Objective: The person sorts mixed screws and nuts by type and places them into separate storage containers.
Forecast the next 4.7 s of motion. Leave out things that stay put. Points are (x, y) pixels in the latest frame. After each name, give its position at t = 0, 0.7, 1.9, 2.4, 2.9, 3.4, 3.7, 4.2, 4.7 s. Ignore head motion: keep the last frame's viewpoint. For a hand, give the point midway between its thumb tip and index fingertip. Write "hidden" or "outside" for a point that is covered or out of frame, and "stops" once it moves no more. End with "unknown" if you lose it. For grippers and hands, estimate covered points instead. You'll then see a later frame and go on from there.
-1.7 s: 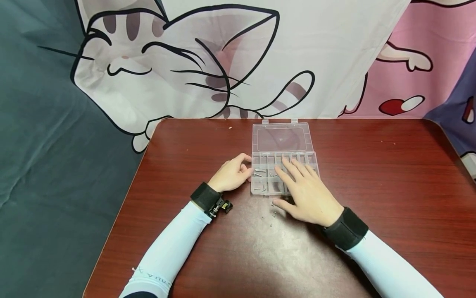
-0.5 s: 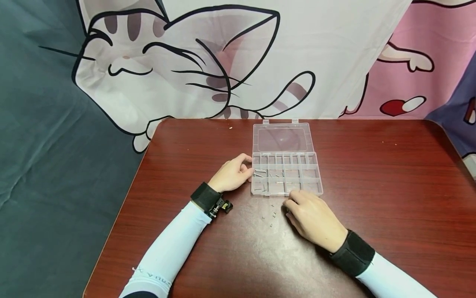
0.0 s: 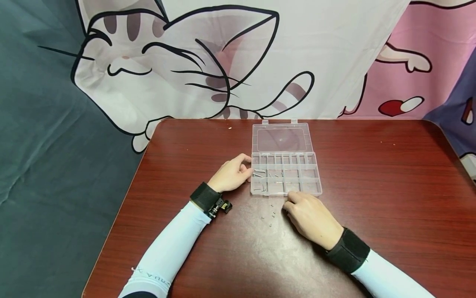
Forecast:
small silver screw: (285, 210) hidden (293, 172) hidden hidden hidden hidden hidden hidden
right hand: (283, 210) (282, 211) (290, 172) (279, 161) (274, 169) (261, 200) (255, 212) (254, 222) (258, 218)

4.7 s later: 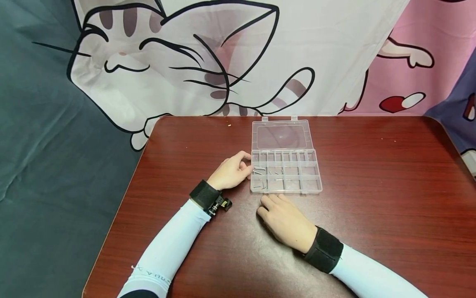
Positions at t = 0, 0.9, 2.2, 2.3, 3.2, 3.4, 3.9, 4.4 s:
right hand: (258, 216) (259, 217) (284, 181) (288, 177) (283, 161) (280, 165) (264, 184) (251, 205)

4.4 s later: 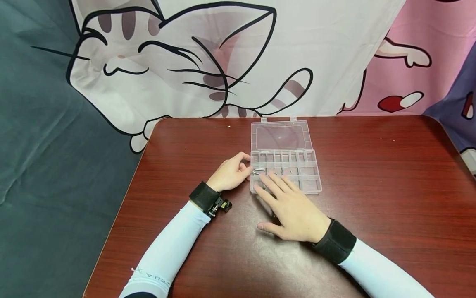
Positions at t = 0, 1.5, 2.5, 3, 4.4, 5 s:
right hand: (250, 206) (263, 224) (265, 224) (266, 224) (290, 176) (280, 163)

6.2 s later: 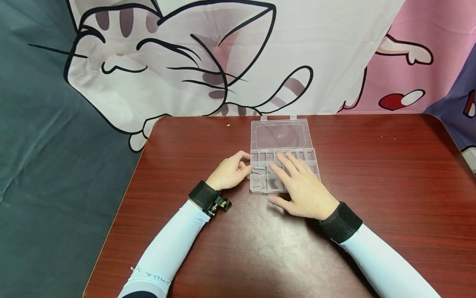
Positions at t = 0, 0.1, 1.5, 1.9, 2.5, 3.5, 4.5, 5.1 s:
right hand: (264, 181) (263, 184) (268, 207) (268, 206) (269, 206) (271, 206) (292, 175) (291, 171)

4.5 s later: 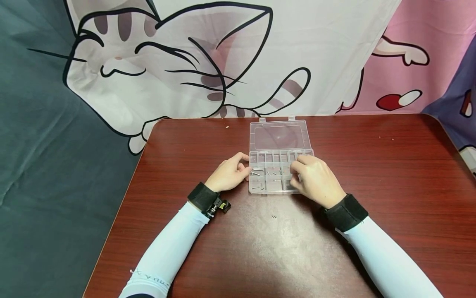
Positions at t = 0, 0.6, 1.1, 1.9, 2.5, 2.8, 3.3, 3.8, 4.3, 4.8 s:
right hand: (291, 176) (290, 172) (276, 164) (256, 190) (256, 216) (262, 216) (269, 214) (271, 214) (271, 213) (273, 202)

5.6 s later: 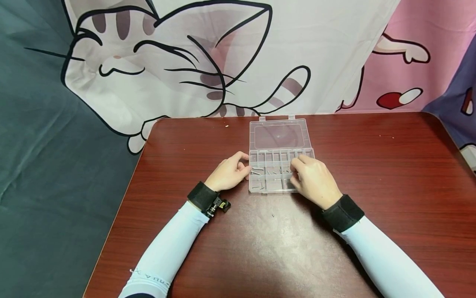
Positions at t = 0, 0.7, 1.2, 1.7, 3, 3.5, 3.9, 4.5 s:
right hand: (290, 174) (277, 164) (265, 179) (253, 198) (265, 213) (266, 214) stops

